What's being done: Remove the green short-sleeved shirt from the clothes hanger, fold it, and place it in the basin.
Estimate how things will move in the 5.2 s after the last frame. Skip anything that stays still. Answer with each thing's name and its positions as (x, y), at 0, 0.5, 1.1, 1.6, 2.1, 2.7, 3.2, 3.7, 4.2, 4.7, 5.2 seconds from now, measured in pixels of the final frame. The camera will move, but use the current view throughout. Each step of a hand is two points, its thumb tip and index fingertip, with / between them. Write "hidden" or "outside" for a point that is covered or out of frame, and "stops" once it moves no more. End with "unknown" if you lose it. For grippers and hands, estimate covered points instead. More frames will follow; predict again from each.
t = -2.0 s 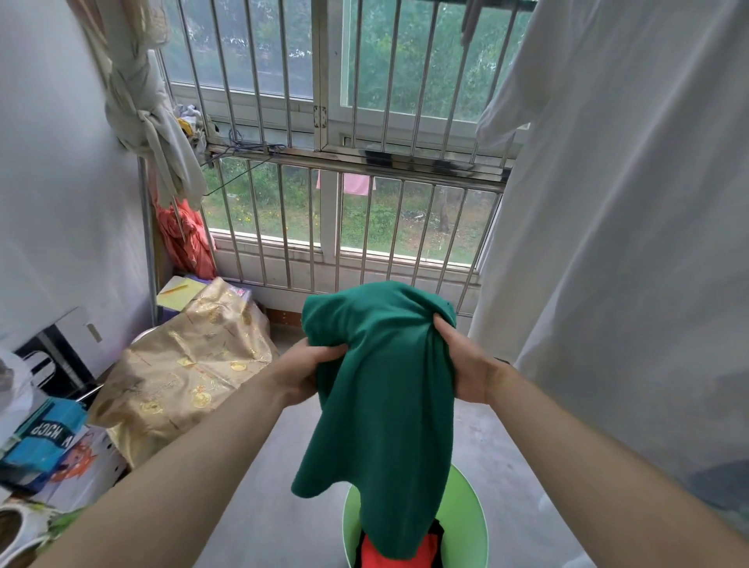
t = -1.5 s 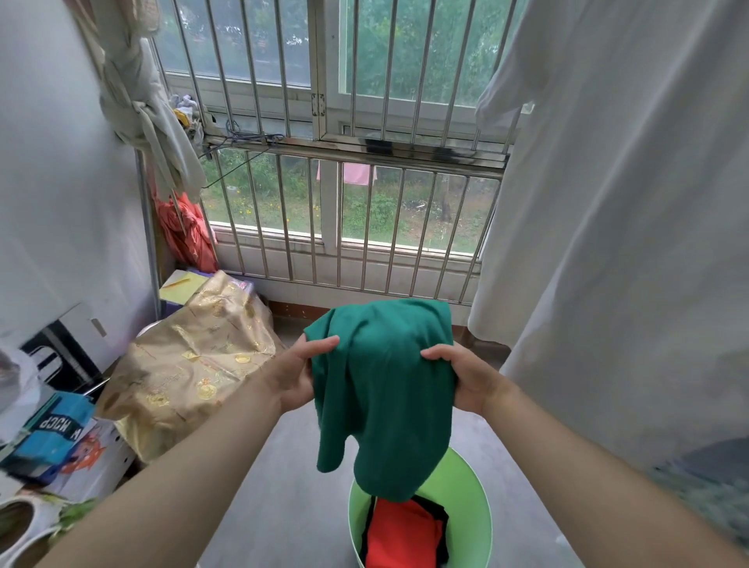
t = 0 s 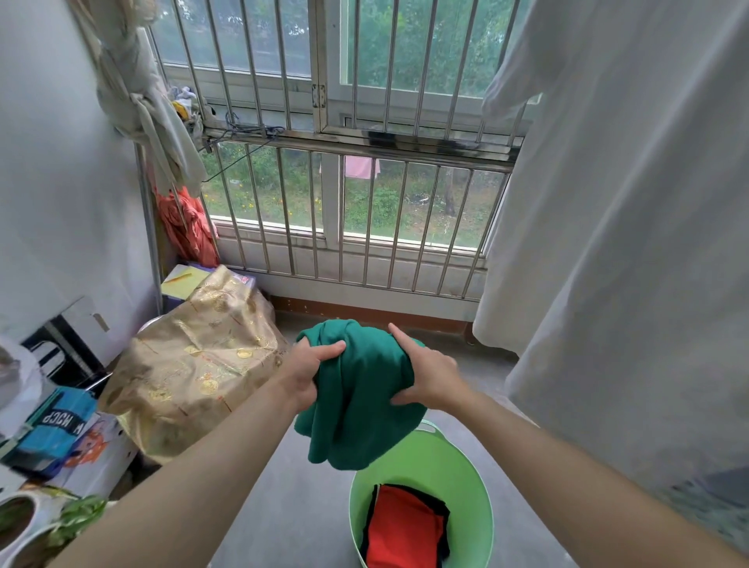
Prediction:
green short-sleeved shirt: (357, 392) (374, 378) (384, 417) (374, 429) (375, 477) (417, 512) (423, 480) (408, 527) stops
left hand: (345, 347)/(348, 336) (319, 364)/(302, 349) (360, 416)/(370, 370) (328, 396)/(355, 391) (353, 443)/(364, 444) (385, 484)/(394, 487) (402, 480)/(406, 478) (385, 521)/(388, 513) (376, 524)/(373, 500) (391, 554)/(411, 510) (388, 543)/(398, 506)
right hand: (388, 401)/(389, 328) (423, 352)/(414, 335) (407, 376)/(397, 359) (432, 377)/(426, 379) (415, 465)/(413, 446) (445, 508)/(445, 498) (447, 512)/(442, 496) (423, 545)/(428, 531) (413, 545)/(416, 508) (414, 546)/(426, 518) (435, 536)/(422, 523)

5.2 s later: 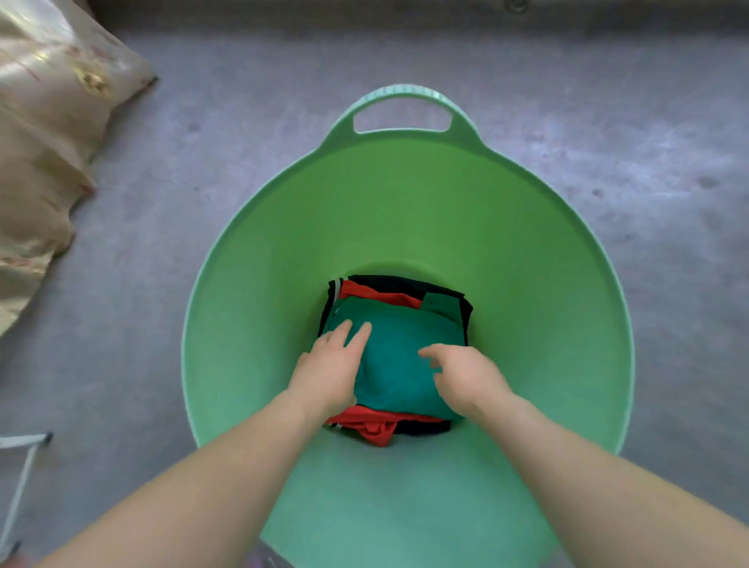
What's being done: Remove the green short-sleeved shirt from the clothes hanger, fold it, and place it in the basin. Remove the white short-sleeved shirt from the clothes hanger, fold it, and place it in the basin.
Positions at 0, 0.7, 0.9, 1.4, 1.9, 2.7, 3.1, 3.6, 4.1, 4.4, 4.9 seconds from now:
left hand: (345, 390)/(365, 320) outside/(79, 168) unknown

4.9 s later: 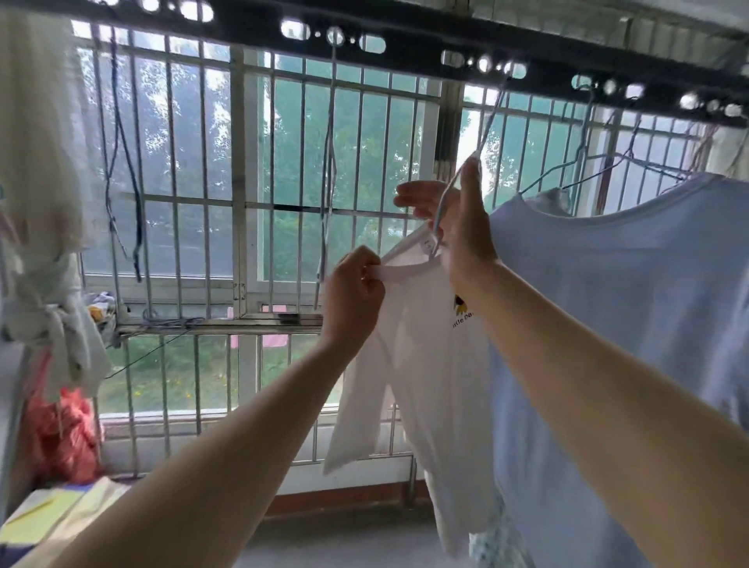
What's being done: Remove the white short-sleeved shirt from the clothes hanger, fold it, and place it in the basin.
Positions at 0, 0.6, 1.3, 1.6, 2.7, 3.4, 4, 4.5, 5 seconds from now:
white sunflower T-shirt: (421, 369) (390, 444) outside outside outside outside outside (299, 557) outside
pale wire clothes hanger: (459, 182) (408, 286) stops
left hand: (365, 280)/(377, 273) (395, 298)/(421, 308) (290, 400)/(309, 412) (235, 425)/(255, 440) (207, 495)/(214, 503) (236, 491)/(234, 485) (301, 466)/(295, 469) (301, 481)/(313, 462) (266, 494)/(273, 493)
right hand: (470, 160)/(402, 196) (481, 301)/(471, 290) (326, 551)/(317, 531) (344, 538)/(349, 545) (369, 490)/(373, 501) (345, 464)/(346, 481) (293, 490)/(290, 496) (301, 485)/(314, 449) (306, 482)/(319, 474)

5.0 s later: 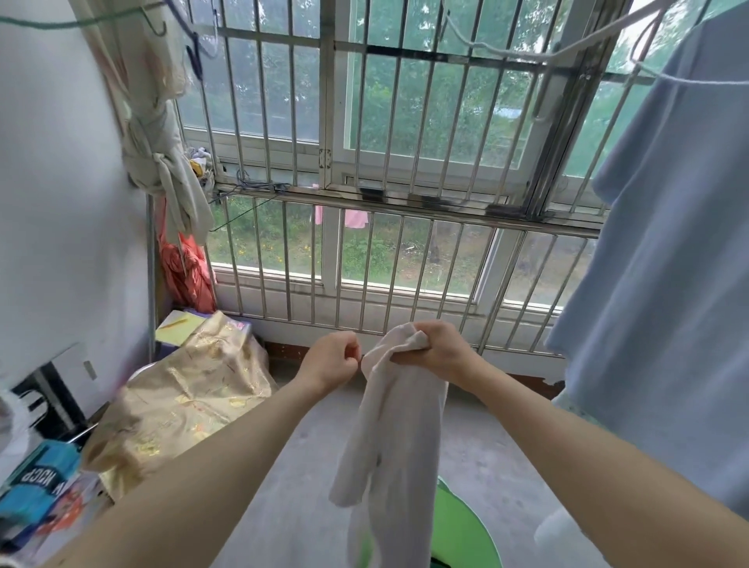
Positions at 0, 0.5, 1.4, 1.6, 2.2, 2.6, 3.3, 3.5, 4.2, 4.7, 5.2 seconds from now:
white sunflower T-shirt: (396, 451) (421, 425) (415, 439) (416, 428) (425, 423) (421, 435) (413, 417) (419, 423) (426, 400) (421, 419) (409, 398)
left hand: (348, 359)/(356, 361) (415, 360)/(407, 350) (365, 376)/(378, 376) (378, 375)/(378, 374) (419, 376)/(389, 353) (346, 370)/(355, 376) (336, 370)/(328, 365) (333, 372)/(327, 371) (392, 399)/(396, 387) (398, 415)/(400, 394) (382, 383)/(395, 376)
right hand: (389, 358)/(404, 353) (413, 357)/(427, 345) (405, 348)/(419, 339) (406, 344)/(423, 338) (417, 334)/(431, 329) (437, 350)/(459, 350) (432, 341)/(453, 354) (431, 326)/(429, 333) (429, 308)/(424, 316) (433, 314)/(430, 318) (441, 366)/(419, 352)

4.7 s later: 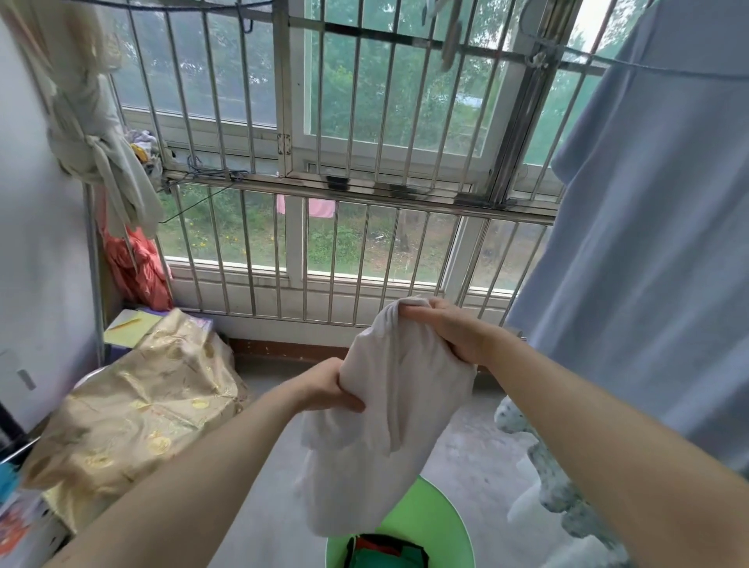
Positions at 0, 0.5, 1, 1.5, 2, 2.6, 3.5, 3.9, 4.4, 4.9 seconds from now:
white sunflower T-shirt: (384, 416) (371, 395) (336, 393) (325, 399) (342, 378) (325, 379) (339, 382) (333, 358) (343, 365) (363, 364)
left hand: (361, 412)/(364, 390) (343, 380)/(357, 372) (327, 333)/(340, 330) (292, 329)/(303, 327) (277, 328)/(295, 325) (283, 277)/(298, 304) (325, 328)/(325, 325) (313, 286)/(326, 292) (306, 290)/(316, 302) (339, 367)/(333, 324)
right hand: (394, 307)/(390, 312) (399, 362)/(379, 347) (379, 347)/(388, 370) (356, 358)/(362, 302) (380, 346)/(376, 321) (367, 309)/(375, 298) (376, 302)/(384, 299) (390, 324)/(378, 307) (361, 353)/(355, 349) (387, 347)/(378, 322)

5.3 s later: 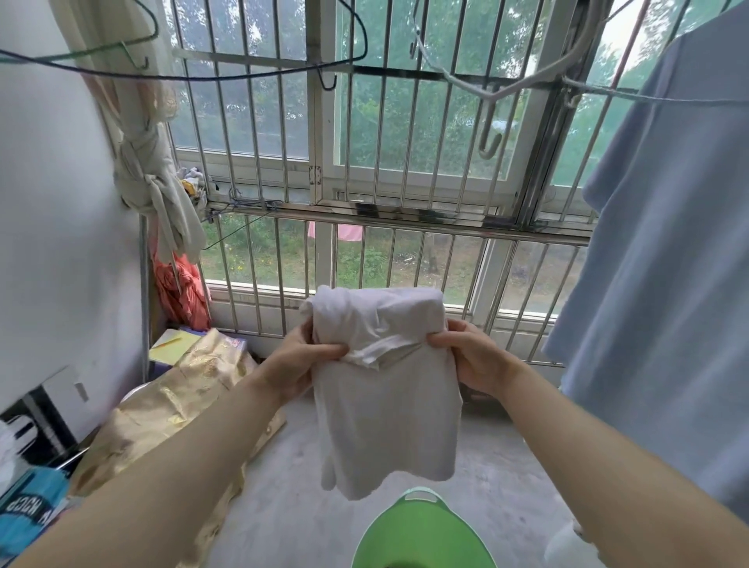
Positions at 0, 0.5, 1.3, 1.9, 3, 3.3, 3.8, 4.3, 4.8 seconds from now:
white sunflower T-shirt: (386, 386) (383, 364) (370, 383) (370, 405) (356, 404) (375, 373) (367, 420) (391, 452) (405, 537)
left hand: (352, 359)/(351, 316) (346, 328)/(327, 327) (315, 347)/(323, 339) (308, 371)/(327, 368) (323, 404)/(349, 384) (341, 387)/(369, 347) (343, 427)/(342, 392) (425, 463)/(392, 420) (391, 552)/(405, 487)
right hand: (423, 343)/(413, 326) (436, 318)/(431, 306) (428, 341)/(426, 337) (427, 368)/(426, 359) (416, 351)/(417, 338) (440, 372)/(413, 395) (404, 386)/(377, 405) (398, 428)/(390, 429) (414, 490)/(396, 512)

